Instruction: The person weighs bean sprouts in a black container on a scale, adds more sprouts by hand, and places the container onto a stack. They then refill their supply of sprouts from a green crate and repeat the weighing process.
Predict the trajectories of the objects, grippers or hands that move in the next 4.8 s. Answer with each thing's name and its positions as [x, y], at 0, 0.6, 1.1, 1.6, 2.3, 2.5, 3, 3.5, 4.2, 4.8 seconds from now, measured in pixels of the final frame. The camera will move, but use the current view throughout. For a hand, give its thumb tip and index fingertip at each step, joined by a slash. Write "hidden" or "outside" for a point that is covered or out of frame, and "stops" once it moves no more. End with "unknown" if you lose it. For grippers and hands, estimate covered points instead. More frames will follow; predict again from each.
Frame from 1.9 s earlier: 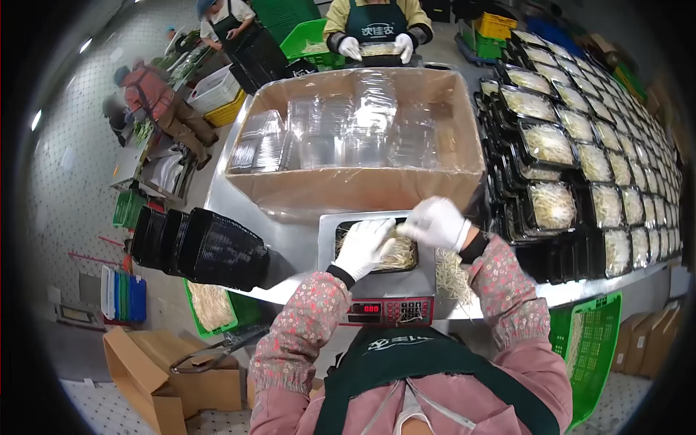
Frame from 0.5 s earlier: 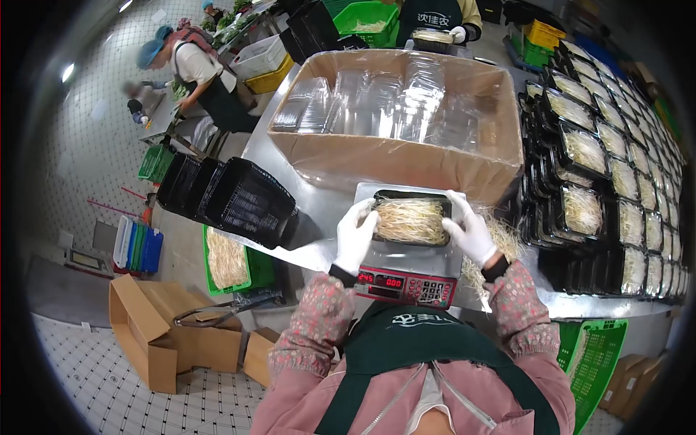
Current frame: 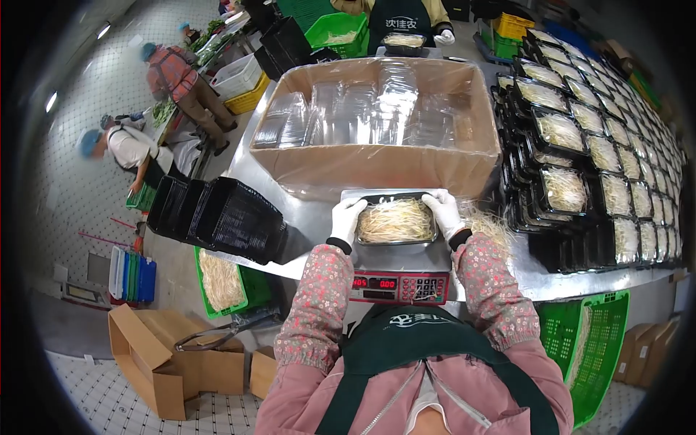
black container of bean sprouts with clear lid: [396, 220] [405, 220] [557, 193] [577, 182] stops
black plastic container: hidden hidden hidden hidden hidden hidden hidden [251, 221] [248, 226] [358, 208]
red digital scale: [396, 252] [396, 252] [396, 252] [396, 252] [396, 252] [396, 252] [390, 243] [367, 236] stops
pile of bean sprouts: [484, 231] [484, 231] [484, 231] [484, 231] [484, 231] [484, 231] [484, 231] [467, 233] stops
left hand: [364, 201]/[364, 198] [366, 237]/[362, 232] [452, 224]/[455, 202] [406, 219]/[411, 210] [342, 239]/[343, 232] [317, 247]/[310, 236] [343, 250]/[329, 240] [304, 238]/[291, 227] [217, 226]/[207, 225] [354, 242]/[357, 222]
right hand: [422, 198]/[425, 195] [435, 244]/[446, 243] [573, 204]/[578, 208] [592, 221]/[581, 223] [494, 221]/[504, 207] [479, 213]/[482, 204] [437, 225]/[448, 211] [449, 268]/[477, 234] [483, 241]/[516, 219] [473, 257]/[502, 232]

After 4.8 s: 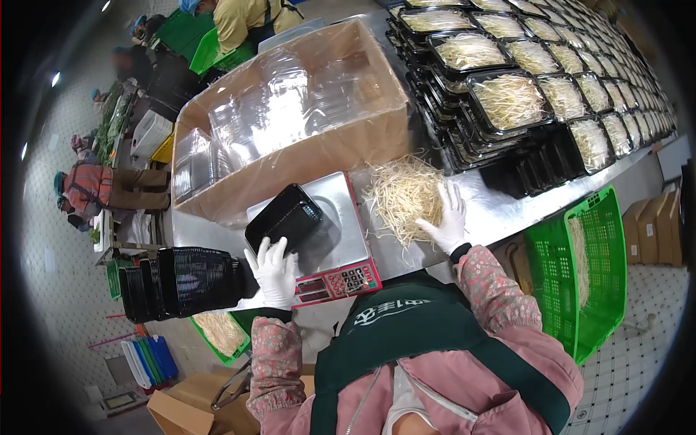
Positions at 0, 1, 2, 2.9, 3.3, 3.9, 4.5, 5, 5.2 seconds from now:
black plastic container: [285, 221] [288, 231] [288, 231] [288, 231] [288, 231] [293, 220] [309, 226] stops
pile of bean sprouts: [407, 197] [417, 192] [418, 189] [405, 207] [393, 202] [393, 159] [314, 222] stops
left hand: [291, 259]/[284, 240] [394, 202]/[396, 197] [411, 202]/[410, 171] [401, 231]/[376, 216] [408, 213]/[399, 208] [286, 257]/[253, 249] [285, 243]/[261, 227] [317, 241]/[295, 214] [322, 236]/[307, 212]
right hand: [421, 221]/[442, 184] [441, 197]/[435, 180] [436, 201]/[433, 171] [409, 167]/[424, 135] [405, 228]/[406, 184] [398, 180]/[390, 153] [305, 245]/[280, 228] [309, 233]/[300, 200] [303, 246]/[307, 209]

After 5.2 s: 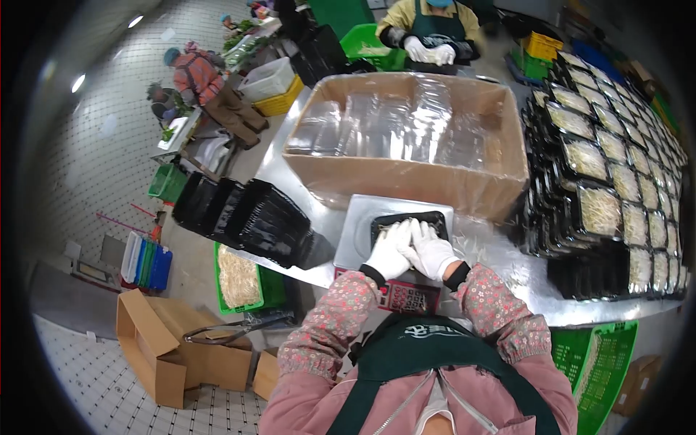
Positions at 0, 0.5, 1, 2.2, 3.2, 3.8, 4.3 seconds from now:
small clump of sprout scraps: hidden hidden [505, 281] [470, 267] [490, 273] [493, 286] [490, 280]
left hand: [414, 250]/[412, 224] [420, 256]/[409, 230] [417, 247]/[413, 215] [485, 276]/[446, 257] [485, 288]/[487, 259] [487, 305]/[494, 289] [480, 292]/[484, 278]
right hand: [402, 248]/[418, 222] [403, 231]/[410, 220] [528, 270]/[533, 258] [464, 237]/[467, 219] [494, 287]/[498, 261] [503, 283]/[502, 273] [500, 297]/[503, 288]

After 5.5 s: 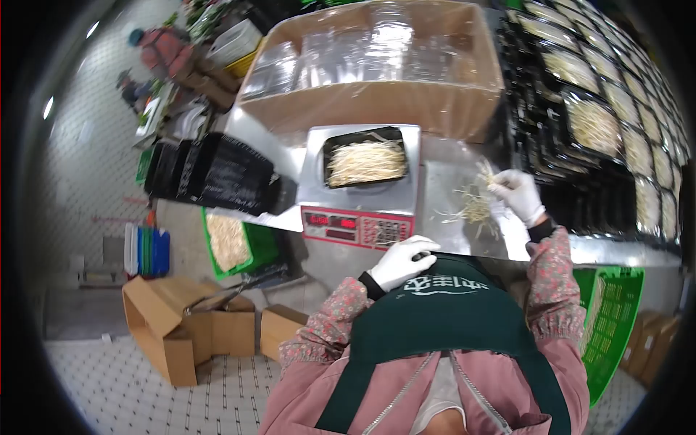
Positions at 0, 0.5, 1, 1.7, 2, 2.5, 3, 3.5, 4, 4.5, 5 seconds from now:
small clump of sprout scraps: [474, 207] hidden hidden [469, 201] [477, 206] [489, 215] [500, 223] [505, 233] [503, 319] outside hidden
left hand: [432, 261]/[437, 249] [347, 226]/[344, 206] [350, 166]/[351, 148] [284, 171]/[286, 153] [306, 181]/[305, 164] [432, 248]/[429, 219] [462, 283]/[470, 247] [512, 234]/[513, 202] [536, 241]/[540, 218] [534, 318]/[541, 315] [602, 318]/[612, 308]
right hand: [491, 188]/[492, 185] [385, 155]/[370, 139] [362, 170]/[361, 147] [458, 208]/[495, 180] [441, 216]/[437, 199] [489, 228]/[484, 215] [507, 221]/[508, 201] [530, 287]/[518, 279] [520, 320]/[518, 311] outside [623, 376]/[629, 380]

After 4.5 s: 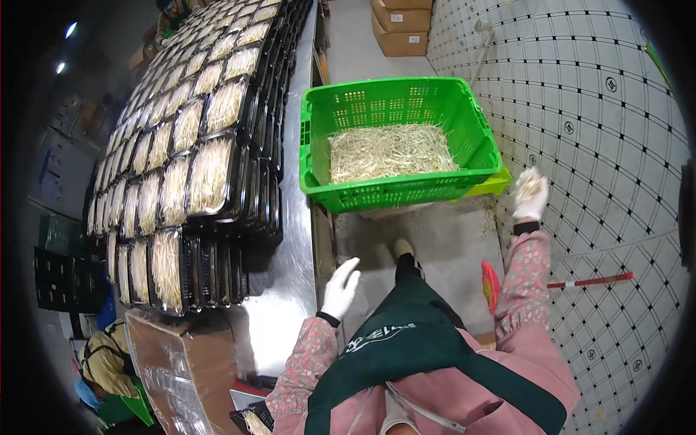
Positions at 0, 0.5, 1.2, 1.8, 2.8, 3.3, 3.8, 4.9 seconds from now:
left hand: [357, 275]/[355, 261] [345, 169]/[334, 155] [370, 166]/[358, 153] [357, 145]/[347, 135] [377, 193]/[369, 170] [369, 192]/[358, 161] [380, 170]/[387, 152] [380, 169]/[387, 147]
right hand: [545, 177]/[533, 169] [419, 63]/[422, 48] [434, 182]/[415, 172] [370, 136]/[370, 127] [402, 182]/[386, 166] [399, 179]/[384, 151] [392, 140]/[382, 132] [402, 143]/[396, 135]

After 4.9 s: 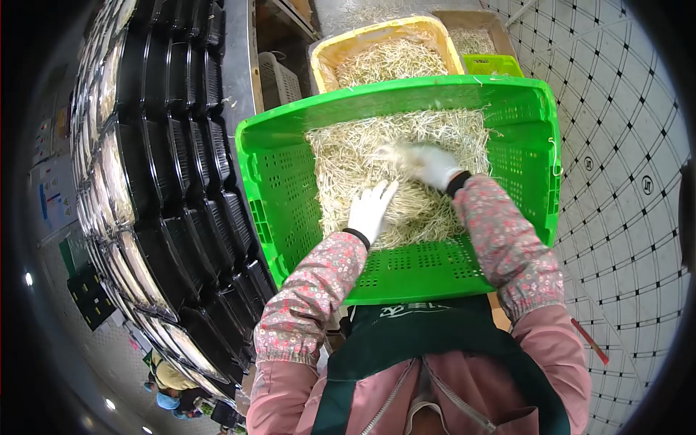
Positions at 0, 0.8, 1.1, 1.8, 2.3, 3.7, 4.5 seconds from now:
black plastic container: hidden hidden hidden [331, 431] [331, 431] [285, 377] hidden
handful of bean sprouts: [398, 159] [369, 220] [378, 220] hidden hidden [299, 368] hidden
left hand: [382, 221]/[393, 186] [338, 282]/[332, 271] [334, 291]/[327, 283] [343, 359]/[329, 354] outside [306, 394]/[291, 397] [298, 420]/[291, 421]
right hand: [418, 174]/[409, 149] [388, 236]/[374, 195] [392, 237]/[370, 197] [393, 193]/[381, 179] [364, 267]/[351, 239] [302, 374]/[281, 361] [300, 420]/[295, 420]

